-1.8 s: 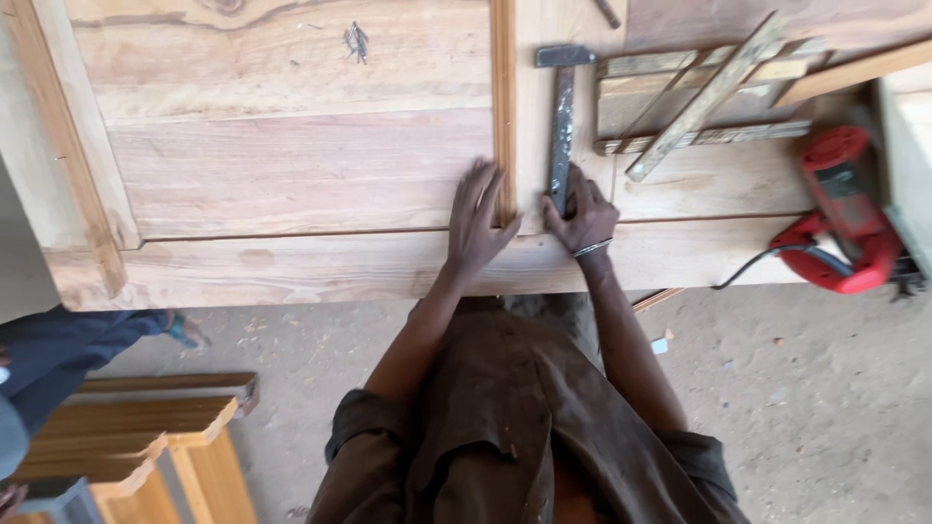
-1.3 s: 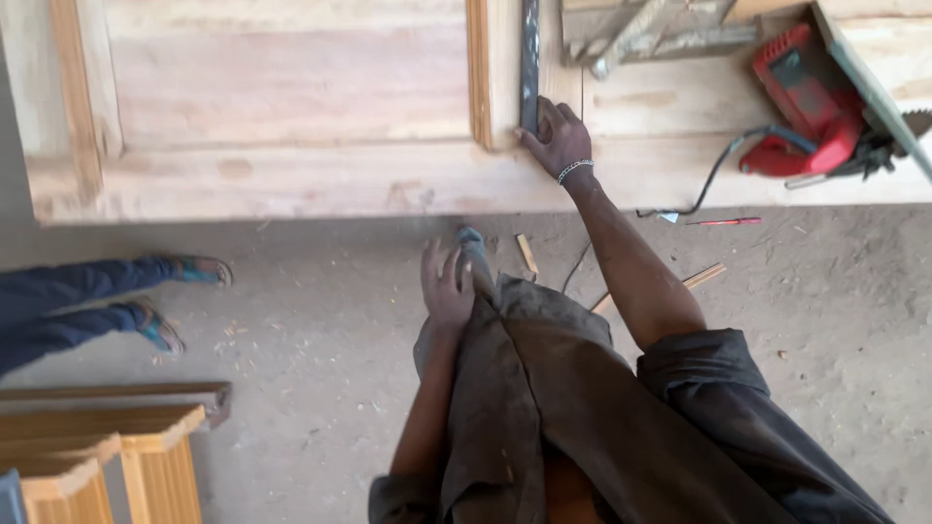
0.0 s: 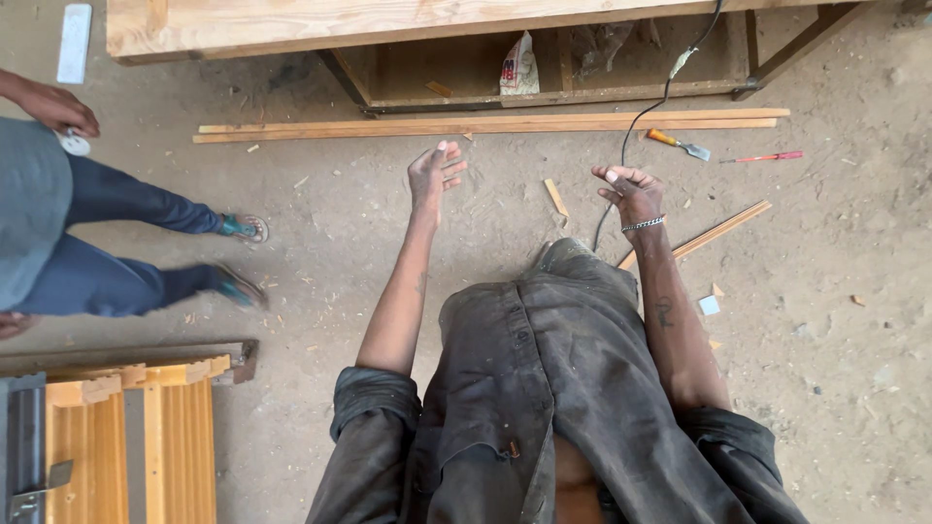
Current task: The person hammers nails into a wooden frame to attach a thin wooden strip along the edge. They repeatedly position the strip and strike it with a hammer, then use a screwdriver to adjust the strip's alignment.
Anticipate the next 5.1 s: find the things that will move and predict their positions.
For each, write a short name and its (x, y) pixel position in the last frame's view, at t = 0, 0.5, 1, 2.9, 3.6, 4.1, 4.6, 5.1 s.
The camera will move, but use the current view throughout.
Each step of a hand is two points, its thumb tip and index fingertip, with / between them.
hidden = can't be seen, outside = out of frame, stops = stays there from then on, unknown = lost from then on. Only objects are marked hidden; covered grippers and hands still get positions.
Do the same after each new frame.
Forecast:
left hand: (447, 127)/(459, 131) (473, 138)/(474, 139) (556, 196)/(560, 191) (451, 133)/(449, 129) (511, 84)/(508, 80) outside outside outside
right hand: (594, 142)/(591, 139) (604, 107)/(601, 114) outside outside outside outside outside outside

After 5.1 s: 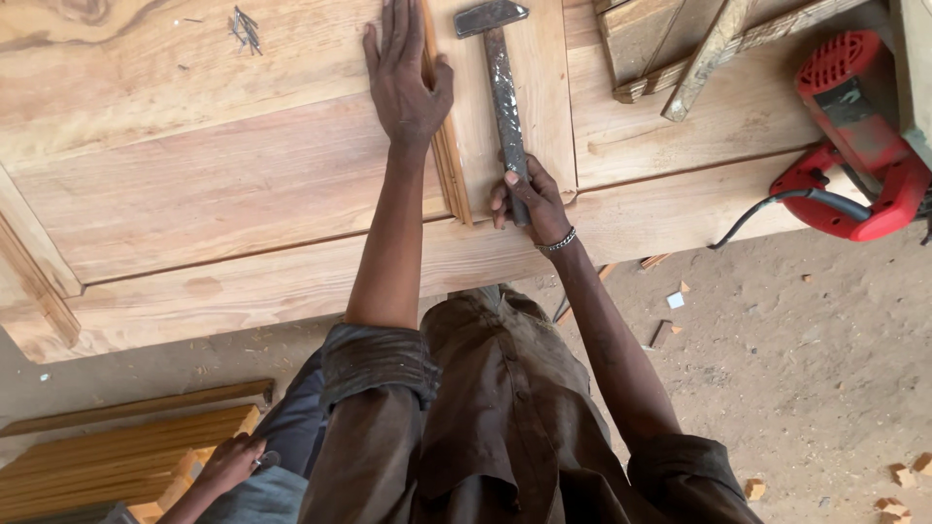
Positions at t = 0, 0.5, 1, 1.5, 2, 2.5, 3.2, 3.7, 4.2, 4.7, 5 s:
hammer with paint-spattered dark handle: (505, 102) (515, 56) outside outside outside outside outside outside outside outside outside
left hand: (440, 44)/outside (444, 51)/outside (447, 57)/(421, 0) (452, 46)/outside (453, 43)/outside (455, 44)/outside (458, 46)/outside (459, 40)/outside stops
right hand: (502, 157)/(490, 144) (523, 126)/(539, 74) (511, 66)/(507, 2) (525, 53)/outside (527, 33)/outside (526, 28)/outside (521, 29)/outside (519, 23)/outside (519, 19)/outside (539, 18)/outside (524, 20)/outside

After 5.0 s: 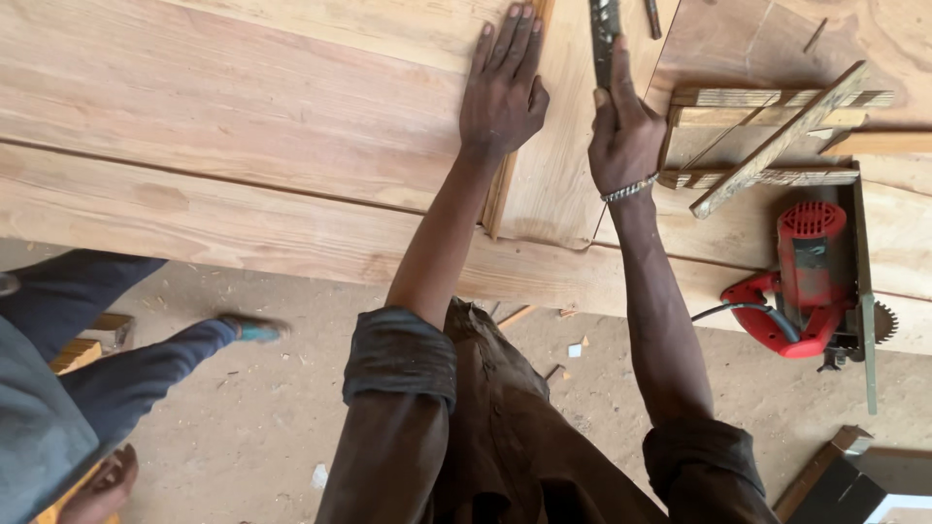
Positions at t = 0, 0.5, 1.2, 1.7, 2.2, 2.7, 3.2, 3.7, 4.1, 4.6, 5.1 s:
hammer with paint-spattered dark handle: (604, 22) (618, 7) (589, 15) (614, 15) (577, 220) (569, 204) (570, 209) (572, 220) (573, 223) (566, 234) (562, 229)
left hand: (538, 72)/(537, 9) (539, 71)/(538, 6) (539, 71)/(540, 4) (541, 73)/(541, 6) (437, 188)/(442, 158) (317, 384)/(359, 343) (356, 299)/(377, 302) (463, 247)/(453, 237) (502, 187)/(481, 168) (501, 184)/(489, 149) (497, 193)/(490, 155)
right hand: (603, 89)/(626, 41) (621, 81)/(638, 34) (598, 86)/(619, 37) (607, 91)/(633, 45) (573, 276)/(588, 240) (569, 260)/(564, 234) (570, 257)/(564, 231) (571, 258)/(560, 238) (571, 265)/(560, 246) (565, 272)/(542, 247) (572, 268)/(540, 250)

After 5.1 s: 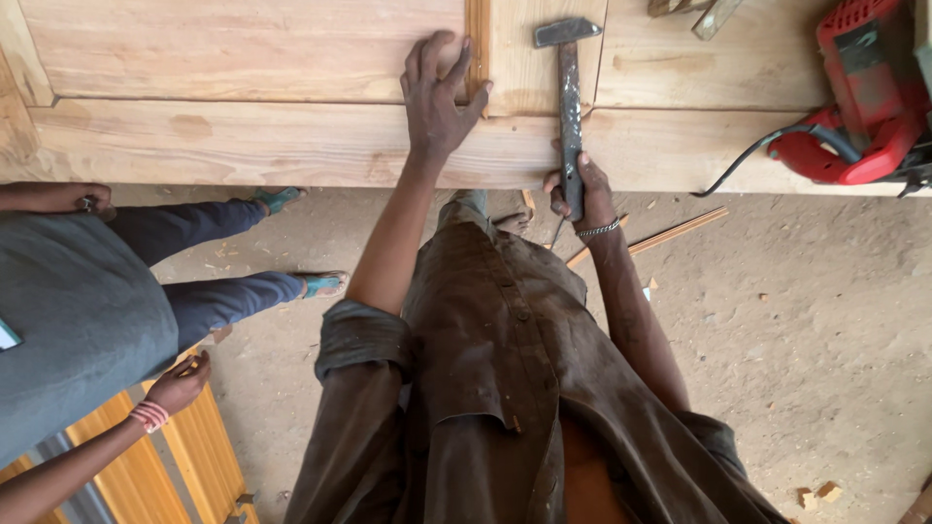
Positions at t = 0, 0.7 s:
hammer with paint-spattered dark handle: (569, 106) (551, 37)
right hand: (586, 145)/(553, 138) (561, 110)/(579, 60)

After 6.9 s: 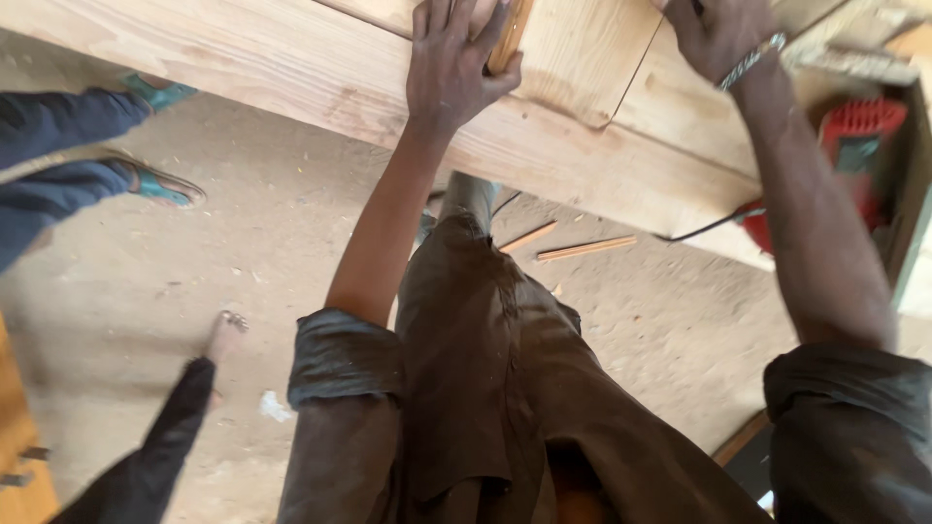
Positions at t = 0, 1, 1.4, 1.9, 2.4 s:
left hand: (523, 46)/outside (503, 57)/outside (512, 54)/outside stops

